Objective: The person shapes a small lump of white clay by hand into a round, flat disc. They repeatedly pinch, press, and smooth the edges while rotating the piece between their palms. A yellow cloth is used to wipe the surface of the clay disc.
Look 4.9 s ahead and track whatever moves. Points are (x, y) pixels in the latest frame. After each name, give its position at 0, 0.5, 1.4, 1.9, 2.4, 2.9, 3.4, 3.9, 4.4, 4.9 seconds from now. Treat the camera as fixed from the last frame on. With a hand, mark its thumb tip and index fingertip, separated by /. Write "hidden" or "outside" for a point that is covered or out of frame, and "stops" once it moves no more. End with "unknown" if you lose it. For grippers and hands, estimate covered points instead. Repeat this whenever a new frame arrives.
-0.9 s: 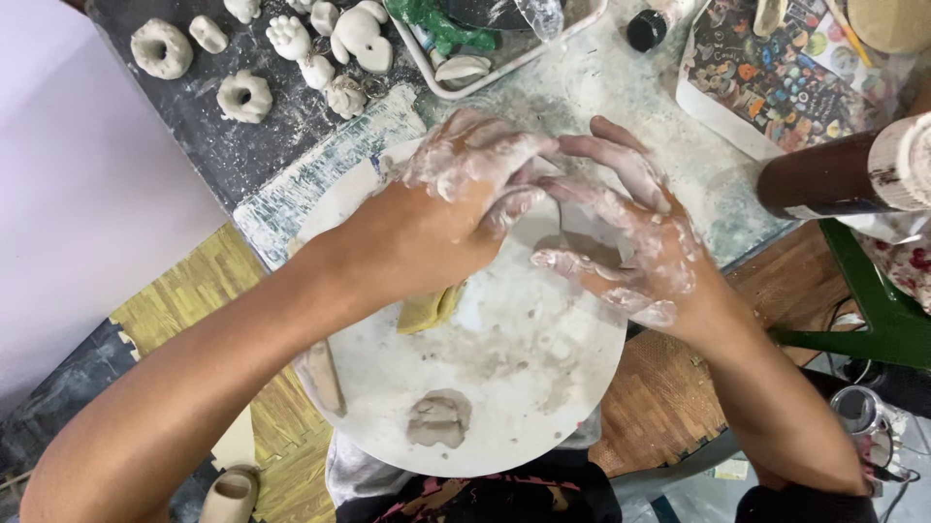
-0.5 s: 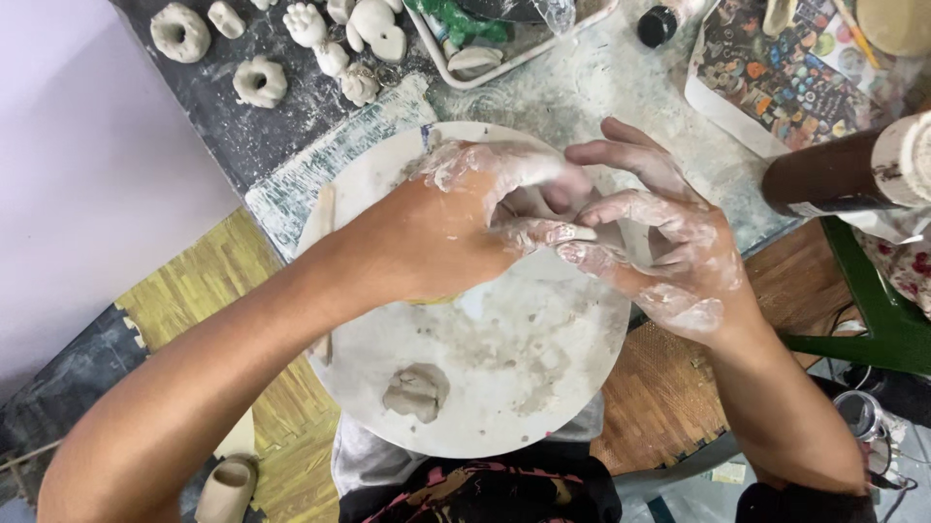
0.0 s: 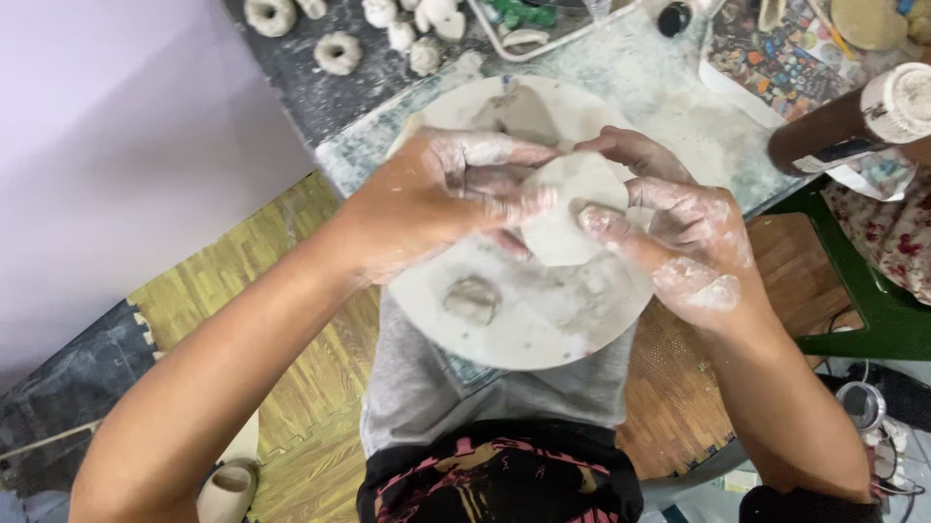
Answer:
flat white clay disc: (573, 209) (628, 208) (553, 272) (527, 263) (528, 265) (539, 295) (441, 305) (325, 299) (363, 289) (387, 228)
folded yellow cloth: (479, 234) (479, 234) (457, 208) (446, 195) (442, 202) (480, 247) (480, 247) (528, 233) (541, 242) (538, 267)
left hand: (535, 210)/(557, 166) (463, 260)/(480, 220) (506, 274)/(531, 216) (421, 246)/(462, 209) (424, 246)/(441, 213) (417, 297)/(426, 267) (420, 319)/(418, 289) (310, 321)/(301, 288) (344, 309)/(338, 275) (374, 255)/(360, 221)
right hand: (588, 228)/(586, 201) (649, 235)/(648, 232) (589, 270)/(592, 234) (566, 247)/(564, 215) (511, 300)/(520, 227) (541, 292)/(555, 230) (501, 273)/(470, 236) (519, 221)/(489, 209) (530, 275)/(511, 234) (537, 305)/(543, 268)

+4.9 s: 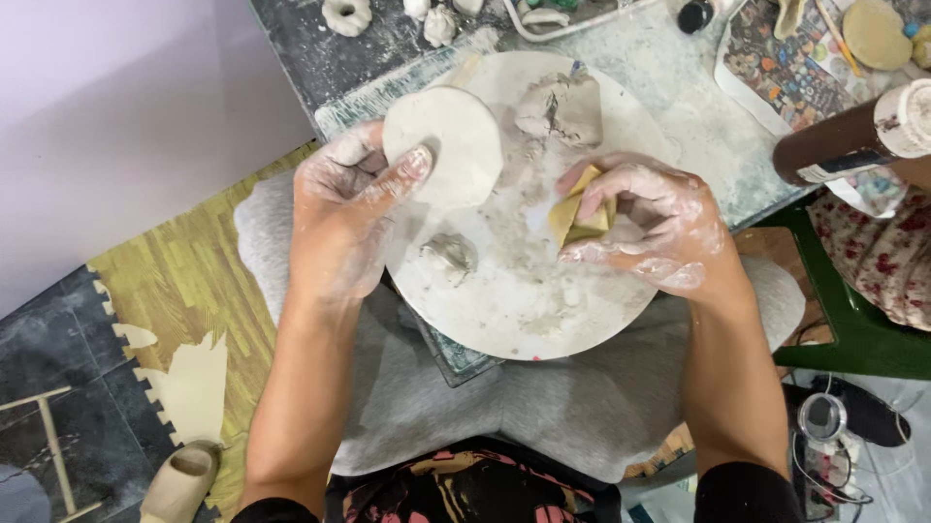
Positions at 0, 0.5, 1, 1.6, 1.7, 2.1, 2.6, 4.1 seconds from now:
flat white clay disc: (442, 148) (422, 151) (455, 179) (478, 187) (481, 192) (493, 200) (497, 194) (467, 196)
folded yellow cloth: (585, 211) (574, 217) (600, 221) (610, 212) (611, 215) (592, 226) (607, 198) (586, 179)
left hand: (426, 171)/(418, 135) (402, 170)/(399, 135) (433, 191)/(427, 155) (453, 203)/(452, 161) (458, 206)/(455, 166) (476, 215)/(471, 179) (490, 204)/(478, 142) (429, 340)/(461, 294)
right hand: (575, 253)/(591, 211) (569, 253)/(562, 208) (588, 224)/(580, 190) (587, 214)/(598, 198) (582, 211)/(597, 200) (562, 240)/(566, 214) (564, 215)/(591, 187) (706, 308)/(707, 278)

